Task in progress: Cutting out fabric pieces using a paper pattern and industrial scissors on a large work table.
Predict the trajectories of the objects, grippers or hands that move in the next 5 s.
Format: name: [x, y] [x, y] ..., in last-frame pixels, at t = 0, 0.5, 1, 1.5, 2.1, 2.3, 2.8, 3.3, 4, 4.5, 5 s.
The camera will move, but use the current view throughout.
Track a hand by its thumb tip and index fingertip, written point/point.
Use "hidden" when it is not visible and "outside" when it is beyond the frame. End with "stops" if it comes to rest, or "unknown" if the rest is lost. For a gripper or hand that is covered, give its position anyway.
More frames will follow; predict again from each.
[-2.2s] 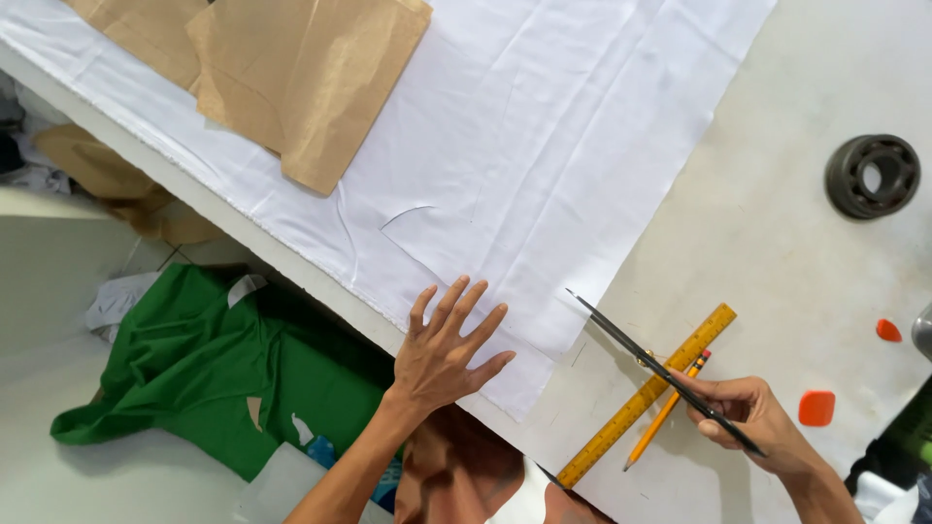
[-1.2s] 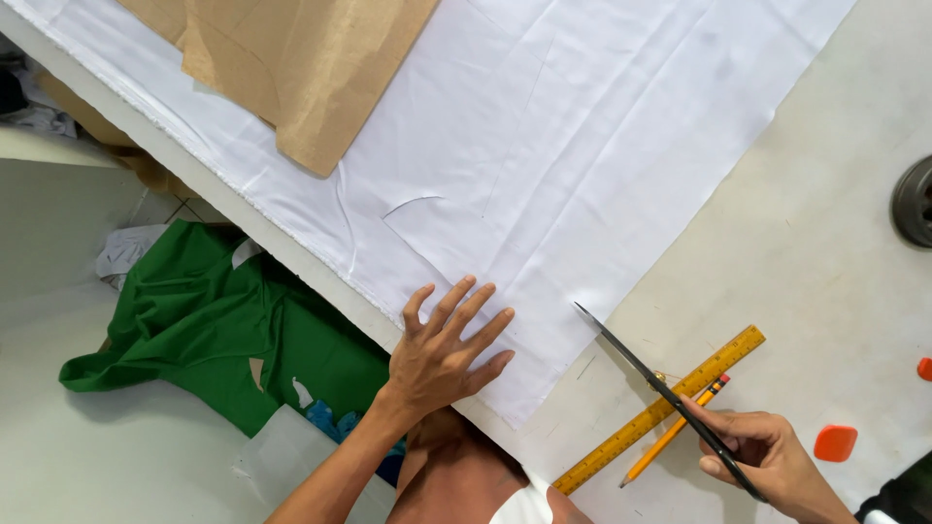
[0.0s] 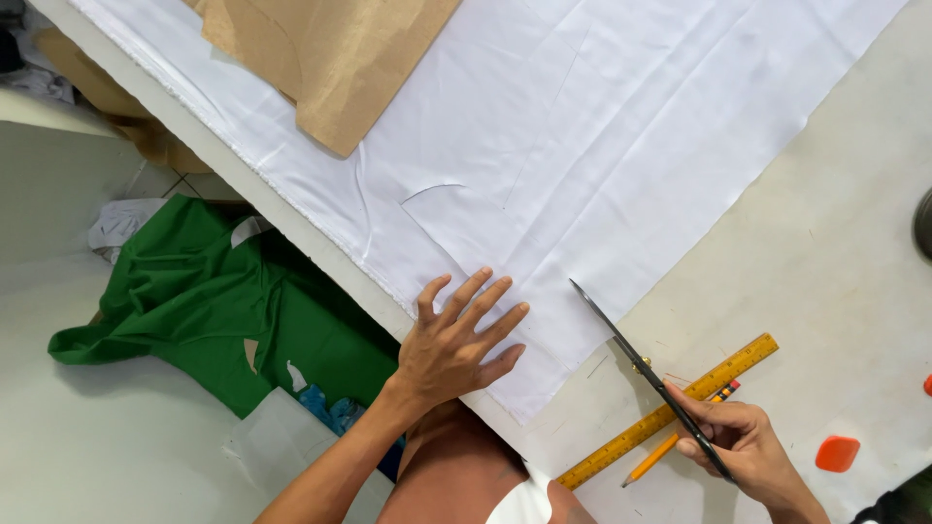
large black tailor's scissors: [642, 367] [636, 359] [624, 353] [627, 354] [633, 339] [629, 334] [628, 334] [623, 324] [629, 318] [624, 307] [616, 301]
right hand: [677, 442]/[666, 381] [668, 434]/[658, 373] [660, 429]/[654, 376] [658, 426]/[649, 372] [671, 414]/[657, 359] [669, 409]/[653, 353] [669, 408]/[651, 353] [670, 399]/[649, 340] [674, 386]/[659, 333] [669, 380]/[652, 322] [663, 376]/[643, 317]

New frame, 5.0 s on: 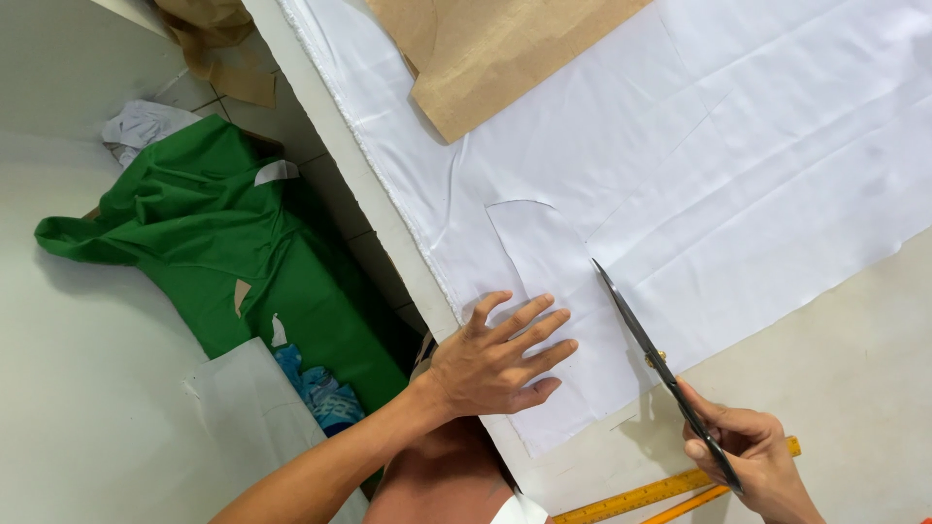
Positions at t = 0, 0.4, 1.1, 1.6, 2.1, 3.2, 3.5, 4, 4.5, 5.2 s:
large black tailor's scissors: [655, 358] [651, 360] [650, 350] [645, 347] [645, 338] [645, 334] [648, 324] [651, 326] [648, 320] [657, 305]
right hand: [687, 447]/[678, 382] [680, 446]/[672, 381] [680, 436]/[671, 372] [675, 433]/[669, 369] [679, 427]/[667, 362] [683, 417]/[670, 355] [688, 407]/[671, 346] [695, 413]/[674, 347] [695, 403]/[674, 341] [709, 388]/[684, 326]

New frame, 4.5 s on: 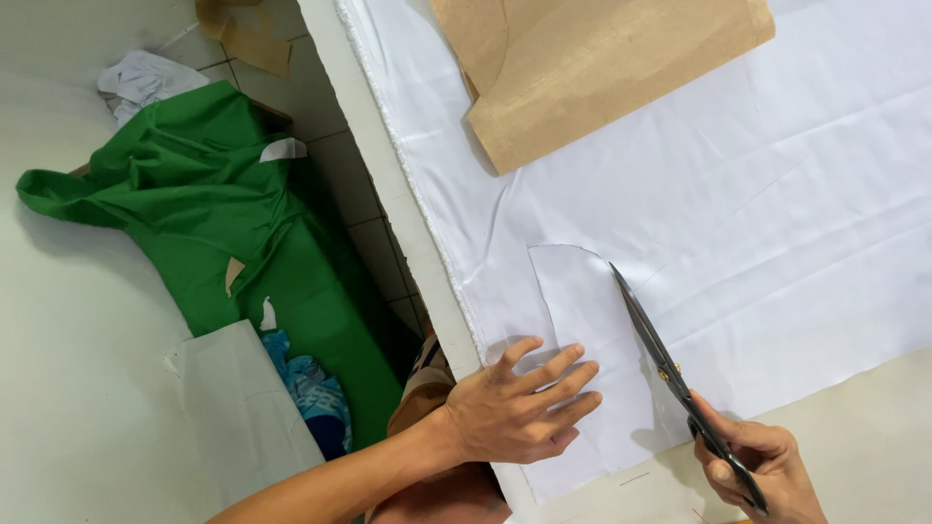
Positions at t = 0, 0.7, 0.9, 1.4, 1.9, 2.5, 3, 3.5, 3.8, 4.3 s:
large black tailor's scissors: [668, 371] [680, 359] [681, 357] [687, 349] [697, 379] outside outside outside outside outside
small curved white fabric piece: [597, 335] [597, 335] [597, 335] [597, 335] [597, 335] [597, 335] [619, 403] outside [569, 454] outside
left hand: [576, 415]/[586, 394] [575, 415]/[584, 394] [575, 415]/[582, 395] [572, 414]/[580, 395] [574, 432]/[586, 407] [638, 484]/[616, 421] [638, 459]/[618, 411] outside [570, 464]/[586, 435] outside
right hand: [709, 467]/[692, 396] [726, 454]/[707, 385] [730, 453]/[710, 382] [735, 444]/[716, 373] [731, 480]/[725, 410] outside outside outside outside outside

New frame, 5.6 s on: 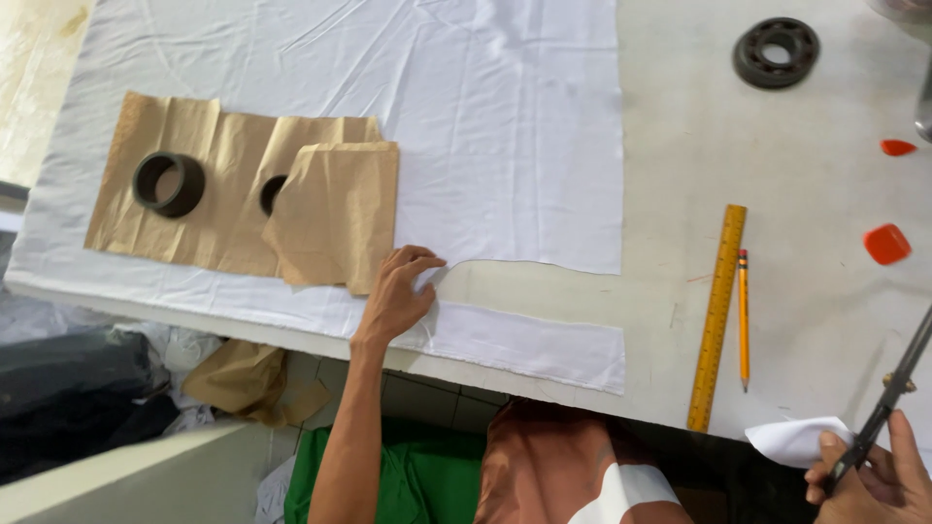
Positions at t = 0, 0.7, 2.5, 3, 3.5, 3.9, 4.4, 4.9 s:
large black tailor's scissors: [896, 384] [910, 288] [571, 313] [540, 316] [576, 301] [570, 315] [534, 373] [532, 389]
small curved white fabric piece: [798, 441] [834, 368] hidden [779, 288] stops
left hand: [425, 285]/[445, 266] [629, 368]/[646, 364] [244, 261]/[245, 255] [365, 274]/[366, 261] [423, 260]/[429, 251] [447, 227]/[448, 215] [451, 214]/[451, 201] [446, 212]/[450, 203]
right hand: [819, 433]/[894, 409] [866, 354]/[919, 319] [561, 386]/[589, 338] [502, 368]/[573, 337] [546, 353]/[590, 326] [552, 378]/[583, 339] [523, 437]/[548, 397] [523, 451]/[547, 414]

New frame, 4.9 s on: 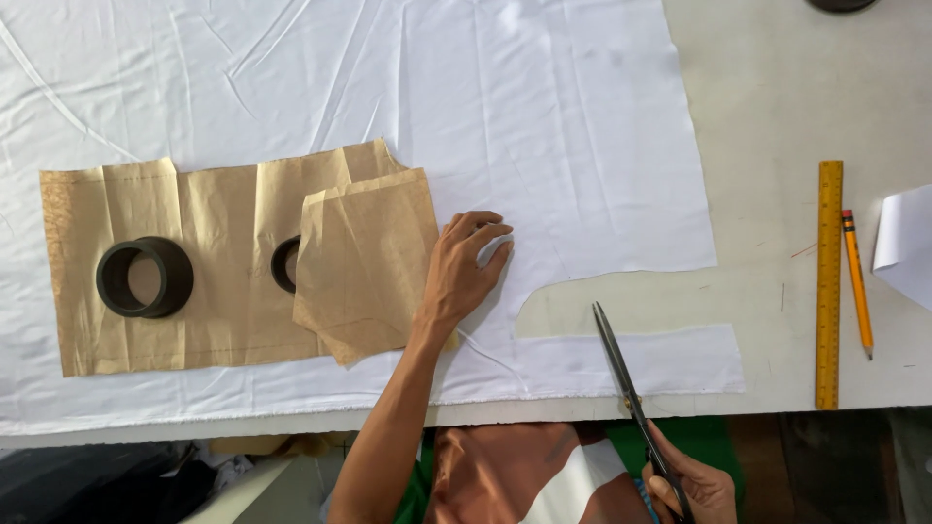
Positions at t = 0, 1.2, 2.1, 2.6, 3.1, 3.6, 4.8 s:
large black tailor's scissors: [632, 402] [618, 360] [610, 353] [609, 354] [611, 352] [613, 354] [608, 344]
left hand: [506, 243]/[509, 231] [543, 256]/[525, 229] stops
right hand: [649, 474]/[655, 424] [639, 426]/[636, 378] [627, 422]/[628, 371] [626, 424]/[628, 370] [630, 424]/[630, 372] [629, 426]/[631, 373] [627, 414]/[627, 362]

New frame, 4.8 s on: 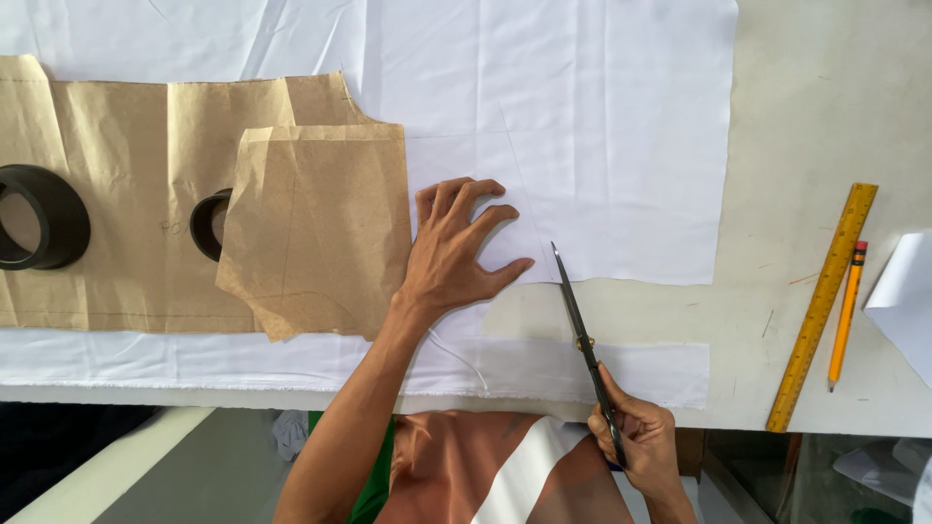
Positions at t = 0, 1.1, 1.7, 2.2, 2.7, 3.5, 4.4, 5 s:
large black tailor's scissors: [584, 344] [576, 312] [573, 296] [572, 293] [568, 279] [565, 265] [562, 254] [561, 248]
right hand: [591, 419]/[600, 365] [580, 386]/[591, 335] [576, 376]/[588, 318] [578, 369]/[587, 317] [572, 356]/[584, 301] [570, 345]/[582, 289] [570, 332]/[580, 277] [571, 325]/[580, 271]

